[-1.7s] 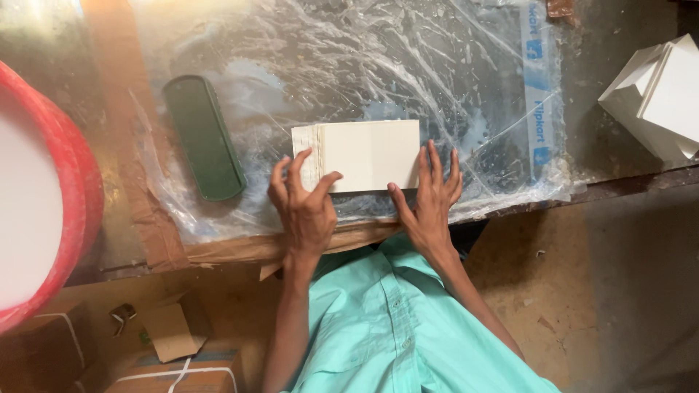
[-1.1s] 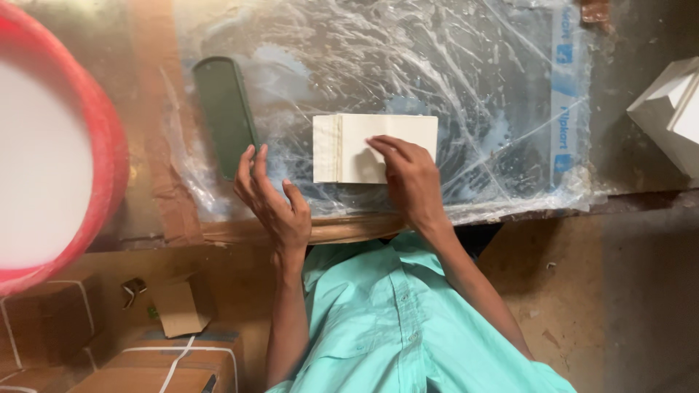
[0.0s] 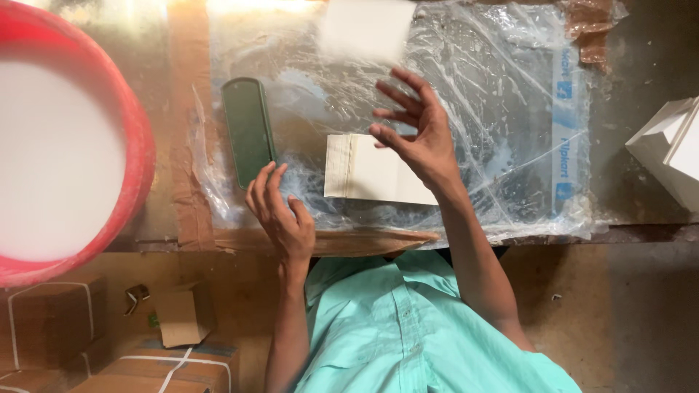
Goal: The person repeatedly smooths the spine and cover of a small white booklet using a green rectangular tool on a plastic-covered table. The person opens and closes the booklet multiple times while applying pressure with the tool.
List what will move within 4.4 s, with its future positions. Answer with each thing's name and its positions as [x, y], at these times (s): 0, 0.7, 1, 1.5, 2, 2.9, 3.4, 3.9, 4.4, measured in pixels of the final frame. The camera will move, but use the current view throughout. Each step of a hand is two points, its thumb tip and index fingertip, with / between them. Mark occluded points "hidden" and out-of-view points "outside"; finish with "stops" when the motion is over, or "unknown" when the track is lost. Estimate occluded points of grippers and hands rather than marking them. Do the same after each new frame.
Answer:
green rectangular tool: [250, 131] [379, 134] [306, 150] [424, 158] [339, 116] [253, 128] stops
white folded paper sheet: [393, 170] [393, 170] [393, 170] [393, 170] [393, 170] [400, 167] [388, 160] [387, 158] [379, 157]
left hand: [294, 200]/[285, 170] [384, 171]/[390, 135] [340, 177]/[337, 136] [433, 187]/[426, 144] [358, 145]/[339, 106] [366, 198]/[380, 195] [327, 207]/[341, 182] [284, 224]/[286, 194] [290, 224]/[293, 195]
right hand: [374, 141]/[396, 96] [419, 179]/[446, 141] [418, 181]/[461, 141] [361, 201]/[373, 160] [415, 186]/[460, 146] [418, 200]/[449, 168] [404, 171]/[391, 153] [420, 151]/[429, 125] [396, 152]/[398, 131]

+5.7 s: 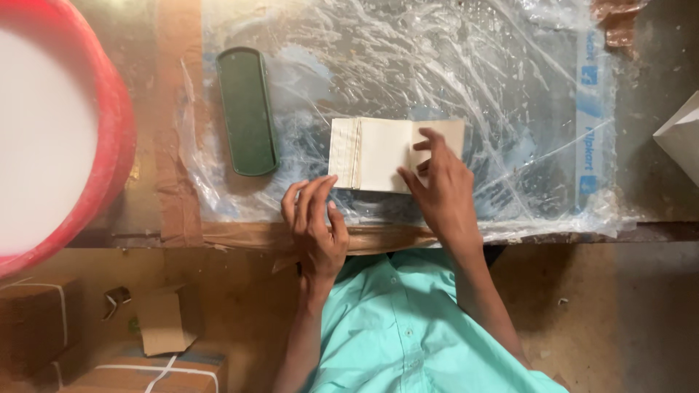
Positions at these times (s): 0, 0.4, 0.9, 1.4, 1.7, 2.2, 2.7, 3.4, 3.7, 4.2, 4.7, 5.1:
green rectangular tool: [248, 111] [248, 111] [248, 111] [248, 111] [248, 111] [248, 111] [248, 111] [248, 111] [248, 111] [248, 111] [241, 105] [374, 110]
white folded paper sheet: [402, 155] [376, 170] hidden hidden hidden hidden hidden hidden hidden hidden hidden hidden
white creased paper sheets: hidden hidden [404, 170] [406, 168] [420, 165] [455, 176] [450, 177] [411, 155] [405, 157] stops
left hand: [328, 207]/[331, 182] [320, 204]/[325, 177] [329, 199]/[328, 175] [364, 193]/[347, 185] [378, 186]/[365, 175] [398, 203]/[403, 176] [388, 172]/[399, 168] [315, 171]/[321, 158] [342, 169]/[341, 151] [330, 147]/[283, 116] [268, 119]/[242, 73] [380, 152]/[387, 102]
right hand: [400, 165]/[417, 138] [382, 176]/[409, 157] [423, 134]/[445, 76] [432, 193]/[463, 158] [448, 181]/[454, 161] [482, 190]/[477, 170] [480, 205]/[478, 186] [432, 172]/[435, 161] [423, 174]/[425, 162] [425, 184]/[453, 139] [419, 180]/[446, 145] [421, 177]/[448, 142]

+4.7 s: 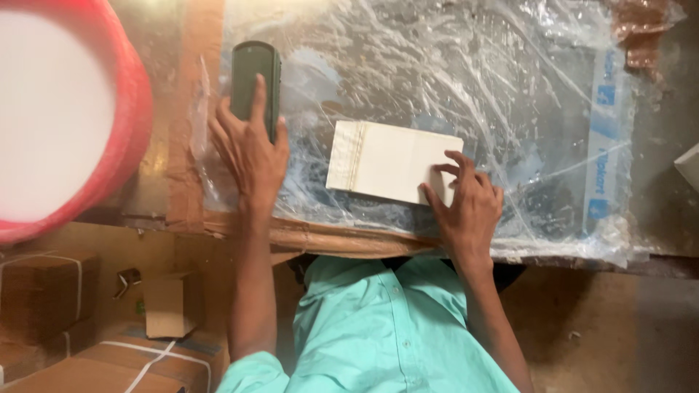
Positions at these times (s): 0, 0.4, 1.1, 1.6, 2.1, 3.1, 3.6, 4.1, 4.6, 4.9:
green rectangular tool: [255, 107] [378, 117] [435, 164] [369, 106] [271, 111] stops
white creased paper sheets: [410, 165] [410, 165] [410, 165] [410, 165] [410, 165] [437, 169] [434, 168] [424, 166] [406, 165] [399, 161]
left hand: [281, 121]/[257, 77] [386, 159]/[392, 110] [440, 195]/[441, 150] [379, 150]/[370, 102] [382, 196]/[392, 191] [448, 186]/[435, 179] [449, 187]/[437, 179] [420, 180]/[411, 179] [331, 175]/[321, 169] [313, 178]/[305, 173]
right hand: [425, 189]/[453, 156] [427, 186]/[456, 153] [358, 215]/[370, 186] [431, 211]/[487, 165] [428, 212]/[478, 182] [462, 210]/[457, 174] [448, 199]/[457, 172] [458, 192]/[481, 163] [406, 173]/[413, 152] [399, 175]/[433, 166]

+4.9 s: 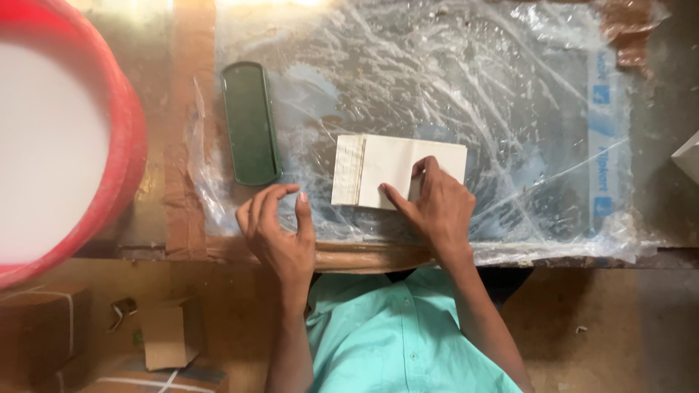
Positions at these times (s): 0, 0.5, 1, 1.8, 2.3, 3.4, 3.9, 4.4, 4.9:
green rectangular tool: [250, 123] [250, 123] [331, 95] [428, 155] [375, 107] [267, 115] stops
white creased paper sheets: [388, 172] outside hidden hidden hidden hidden hidden hidden hidden
white folded paper booklet: hidden [423, 172] [423, 172] [423, 172] [423, 172] [408, 158] [393, 159] [386, 156] [433, 187]
left hand: [304, 193]/[295, 188] [296, 187]/[282, 175] [356, 141]/[352, 94] [449, 199]/[431, 156] [387, 156]/[367, 118] [303, 198]/[314, 180] [309, 194]/[316, 183] [312, 195]/[321, 179] [406, 194]/[411, 178]
right hand: [388, 187]/[421, 177] [399, 165]/[388, 137] [443, 180]/[469, 144] [424, 197]/[405, 153] [423, 208]/[478, 163] [410, 169]/[397, 146] [421, 167]/[444, 133] [385, 167]/[413, 147] [436, 182]/[441, 156]

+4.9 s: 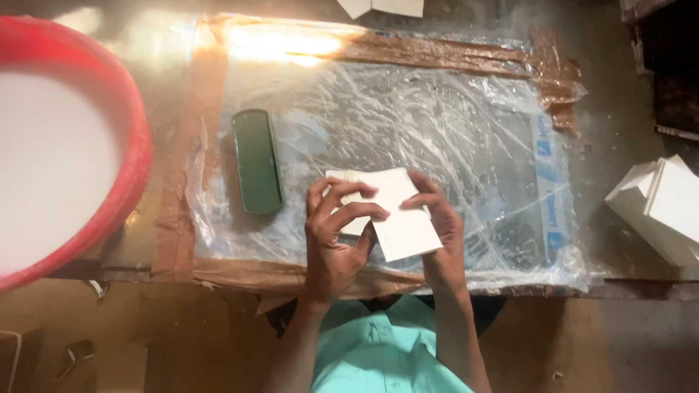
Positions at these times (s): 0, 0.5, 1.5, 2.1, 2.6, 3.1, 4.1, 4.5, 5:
white folded paper booklet: [400, 214] [415, 214] [442, 195] [439, 196] [433, 201] [436, 202] [437, 199] [437, 196] [439, 187]
left hand: [380, 224]/[383, 209] [383, 220]/[383, 193] [434, 204]/[439, 198] [435, 196]/[434, 189] [437, 197]/[436, 192] [445, 200]/[443, 193] [445, 201]/[442, 191] [449, 198]/[443, 190] [430, 187]/[428, 179]
right hand: [406, 215]/[410, 194] [418, 217]/[422, 189] [470, 189]/[445, 157] [451, 189]/[445, 158] [458, 191]/[432, 161] [460, 189]/[429, 162] [457, 181]/[427, 159] [463, 181]/[428, 163] [448, 187]/[448, 164]

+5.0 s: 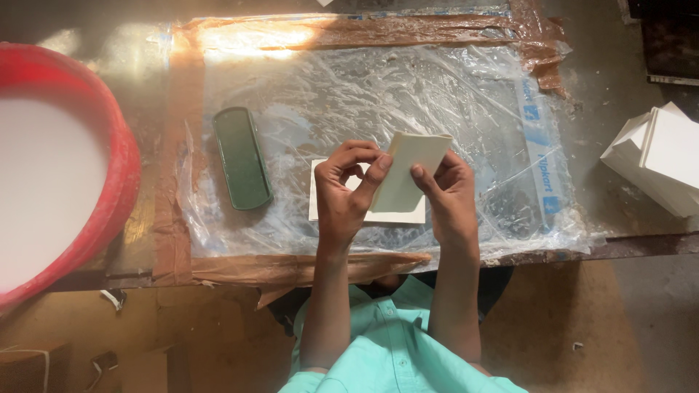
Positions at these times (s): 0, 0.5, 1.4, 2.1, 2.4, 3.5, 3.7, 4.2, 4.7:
white folded paper booklet: [408, 171] [429, 169] [444, 161] [417, 162] [445, 178] [430, 193] [427, 195] [405, 203] [382, 215]
left hand: [392, 165]/[391, 160] [408, 175]/[403, 167] [408, 183]/[401, 179] [386, 194]/[381, 193] [438, 244]/[429, 216] [447, 230]/[410, 167] [435, 226]/[403, 164] [365, 215]/[371, 187] [346, 216]/[339, 192]
right hand: [415, 169]/[415, 150] [426, 172]/[430, 157] [439, 165]/[441, 162] [405, 186]/[476, 147] [461, 191]/[440, 143] [461, 190]/[422, 145] [453, 198]/[424, 151] [462, 196]/[418, 150] [398, 211]/[387, 190]

